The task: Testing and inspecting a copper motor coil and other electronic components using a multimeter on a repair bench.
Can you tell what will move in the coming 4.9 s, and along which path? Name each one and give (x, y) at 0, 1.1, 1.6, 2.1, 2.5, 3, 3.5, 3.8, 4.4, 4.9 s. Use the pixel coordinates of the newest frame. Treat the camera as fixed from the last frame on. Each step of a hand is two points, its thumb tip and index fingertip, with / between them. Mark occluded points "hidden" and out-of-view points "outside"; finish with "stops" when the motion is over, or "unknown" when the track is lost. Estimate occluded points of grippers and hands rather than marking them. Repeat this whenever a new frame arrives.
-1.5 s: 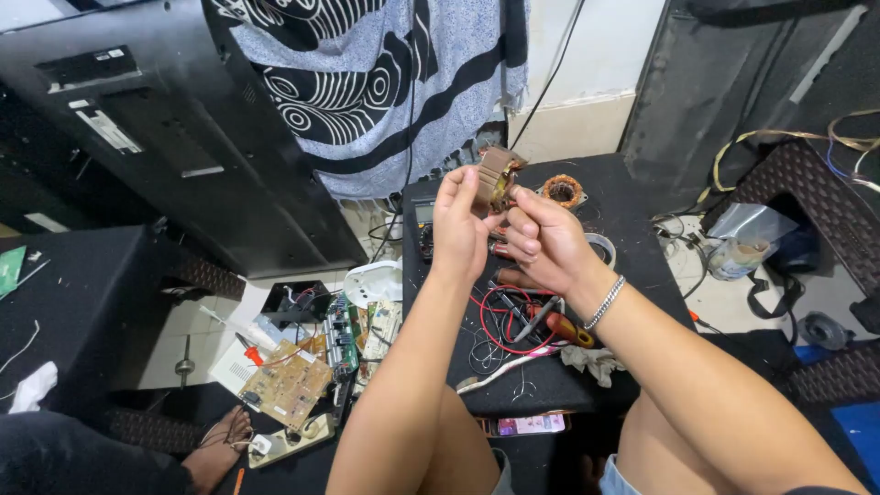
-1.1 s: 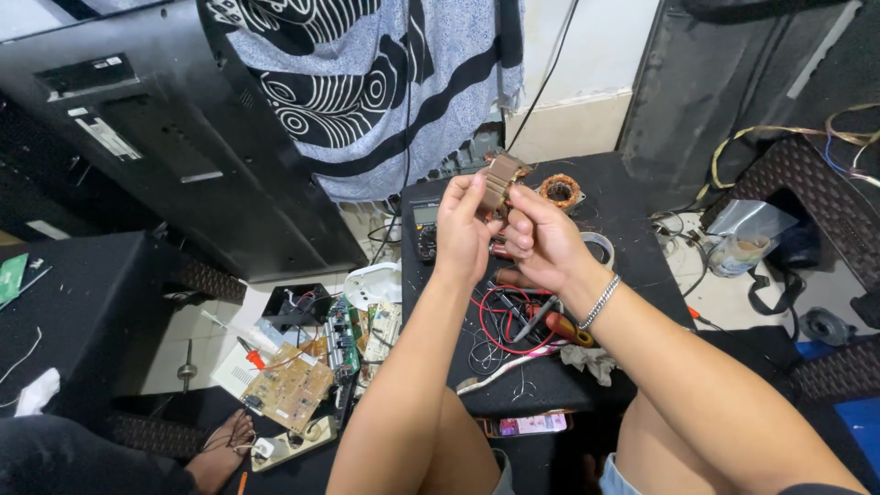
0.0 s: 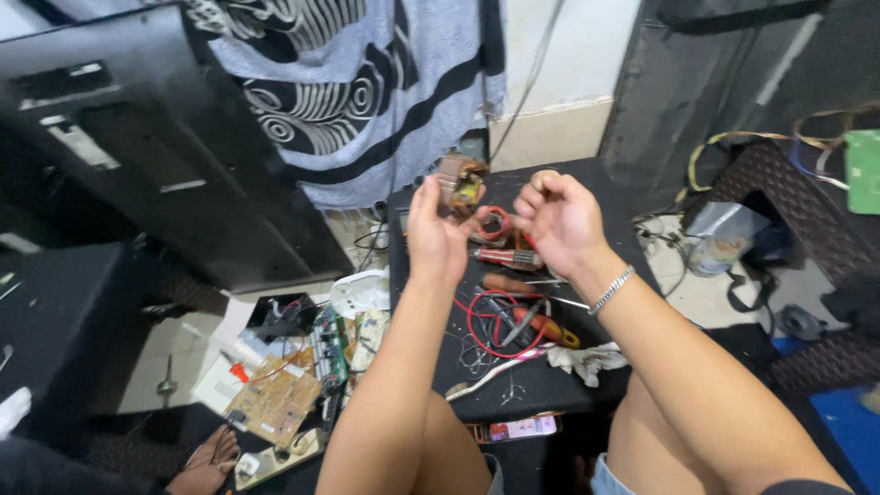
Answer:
brown motor stator with copper windings: (461, 186) (480, 190) (468, 188) (493, 187) (521, 187) stops
left hand: (430, 177)/(441, 180) (457, 181)/(461, 172) (449, 183)/(448, 170) (512, 207)/(479, 164) (538, 207)/(500, 163) (536, 207)/(499, 172) (539, 208)/(509, 188) (529, 202)/(515, 191) (546, 219)/(516, 188) (526, 204)/(531, 188)
right hand: (545, 178)/(540, 186) (517, 214)/(492, 200) (507, 214)/(490, 198) (519, 219)/(503, 199) (537, 212)/(569, 205) (547, 217)/(535, 210) (541, 215)/(557, 209) (544, 218)/(556, 207) (562, 190)/(538, 187) (539, 197)/(537, 165)

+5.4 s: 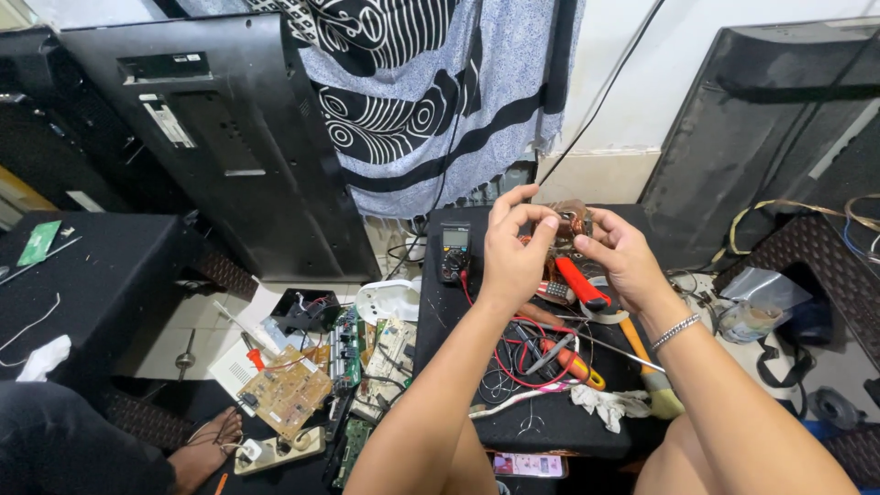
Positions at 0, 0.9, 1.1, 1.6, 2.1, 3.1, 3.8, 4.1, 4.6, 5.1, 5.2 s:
brown motor stator with copper windings: (567, 224) (575, 215) (580, 213) (581, 210) (537, 240) (518, 232) (510, 233) (503, 233) (522, 228) (529, 223) (535, 222)
left hand: (550, 223)/(555, 222) (570, 235)/(575, 236) (575, 242)/(582, 240) (532, 236)/(542, 238) (536, 226)/(515, 229) (516, 216)/(505, 231) (506, 212)/(496, 239) (495, 215)/(495, 238) (530, 213)/(508, 220) (543, 219)/(515, 224) (553, 222)/(522, 224)
right hand: (572, 235)/(573, 206) (568, 232)/(587, 203) (571, 224)/(596, 199) (587, 225)/(600, 200) (554, 247)/(557, 213) (610, 210)/(607, 261) (559, 245)/(549, 283) (532, 258)/(533, 295) (567, 243)/(557, 233) (551, 253)/(546, 254) (557, 253)/(545, 250)

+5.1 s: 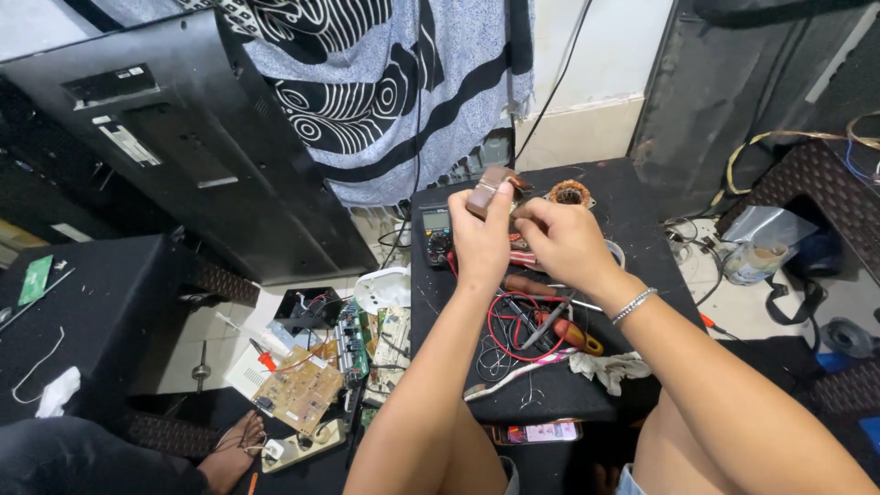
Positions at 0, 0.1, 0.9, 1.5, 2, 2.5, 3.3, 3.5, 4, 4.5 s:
brown motor stator with copper windings: (495, 194) (500, 193) (517, 207) (512, 211) (503, 204) (541, 217) (544, 213) (544, 214) (542, 214) (550, 217)
left hand: (507, 188)/(483, 196) (517, 190)/(490, 196) (518, 218)/(501, 212) (533, 218)/(507, 200) (514, 227)/(497, 202) (546, 225)/(541, 219) (553, 231)/(544, 224) (549, 228)/(540, 219) (535, 229)/(527, 213) (530, 236)/(537, 221)
right hand: (521, 222)/(516, 224) (526, 221)/(513, 220) (525, 236)/(523, 248) (520, 251)/(507, 242) (674, 138)/(635, 125) (549, 205)/(525, 189) (552, 208)/(544, 207) (552, 206)/(546, 210) (558, 194)/(554, 191) (570, 183)/(563, 187)

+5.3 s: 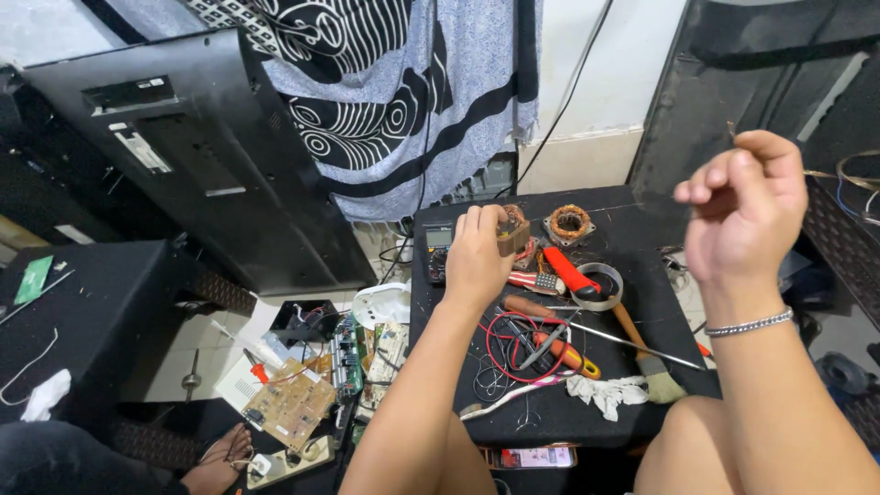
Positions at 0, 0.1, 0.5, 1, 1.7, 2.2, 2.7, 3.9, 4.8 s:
brown motor stator with copper windings: (510, 230) (510, 230) (531, 238) (537, 246) (539, 254) (535, 240) (522, 244) (532, 226) (507, 226)
left hand: (509, 245)/(503, 224) (513, 247)/(512, 218) (526, 253)/(531, 220) (539, 257)/(542, 219) (570, 282)/(555, 231) (544, 237)/(527, 221) (497, 220)/(513, 231) (505, 211)/(507, 217) (476, 205)/(481, 205)
right hand: (733, 154)/(744, 143) (715, 155)/(731, 135) (555, 231)/(549, 218) (538, 234)/(540, 231) (543, 227)/(537, 245) (537, 253)/(537, 215) (545, 231)/(536, 210) (536, 230)/(535, 235) (560, 218)/(553, 231)

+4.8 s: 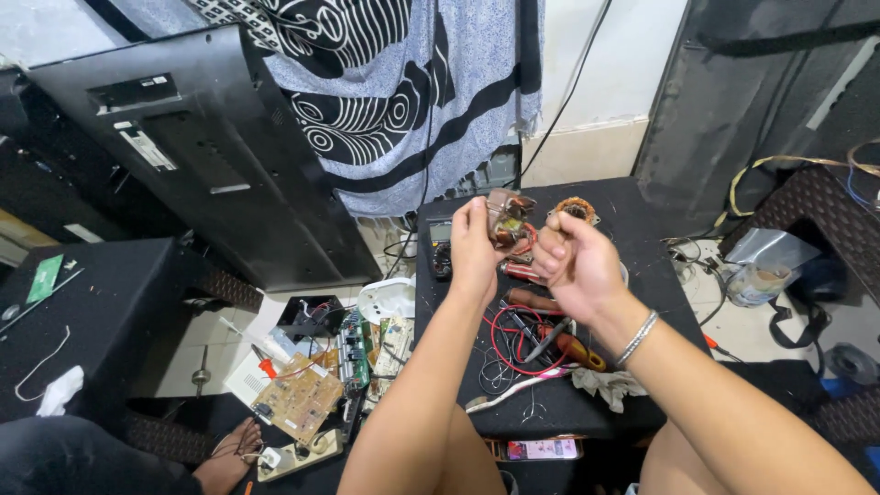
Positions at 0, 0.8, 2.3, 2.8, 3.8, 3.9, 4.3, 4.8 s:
brown motor stator with copper windings: (509, 220) (468, 214) (513, 206) (533, 208) (535, 217) (535, 220) (546, 221) (544, 225)
left hand: (477, 199)/(482, 200) (433, 209)/(453, 204) (504, 199)/(485, 197) (548, 220)/(503, 191) (557, 233)/(527, 220) (557, 240)/(529, 224) (546, 244)/(540, 228) (553, 256)/(531, 195)
right hand: (561, 211)/(554, 225) (641, 193)/(644, 207) (540, 240)/(523, 224) (538, 225)/(535, 237) (560, 233)/(549, 241) (579, 211)/(565, 218) (558, 229)/(561, 225) (632, 175)/(628, 177)

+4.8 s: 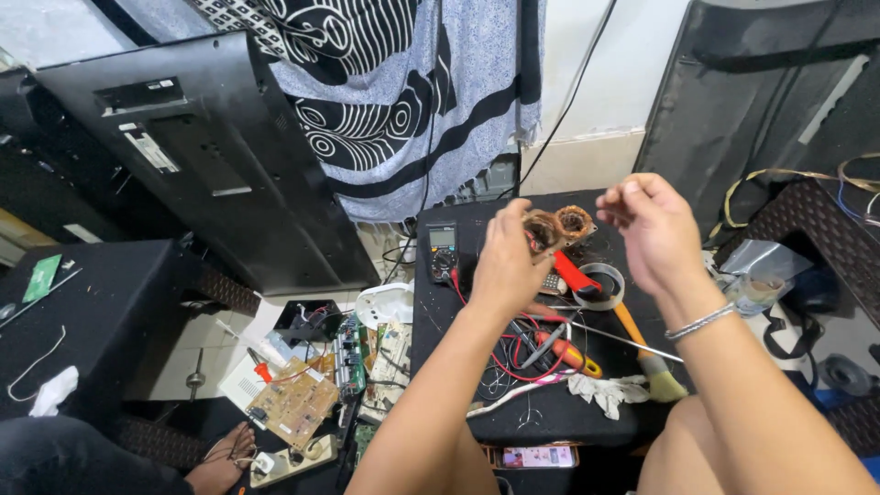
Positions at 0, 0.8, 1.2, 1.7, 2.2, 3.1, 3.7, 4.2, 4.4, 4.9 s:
brown motor stator with copper windings: (540, 232) (471, 220) (478, 221) (479, 221) (475, 226) (490, 230) (501, 234) (501, 236) (503, 237) (480, 231)
left hand: (548, 263)/(527, 202) (485, 234)/(478, 212) (493, 236)/(499, 210) (497, 232)/(481, 197) (490, 236)/(467, 234) (507, 228)/(483, 232) (475, 221)/(475, 224) (476, 226)/(475, 218) (482, 220)/(485, 215) (468, 216)/(462, 212)
right hand: (626, 185)/(622, 186) (738, 198)/(720, 209) (760, 181)/(742, 197) (640, 201)/(634, 206) (595, 224)/(590, 221) (495, 249)/(492, 235) (495, 245)/(491, 226) (498, 250)/(496, 236) (503, 242)/(504, 236) (554, 218)/(546, 223)

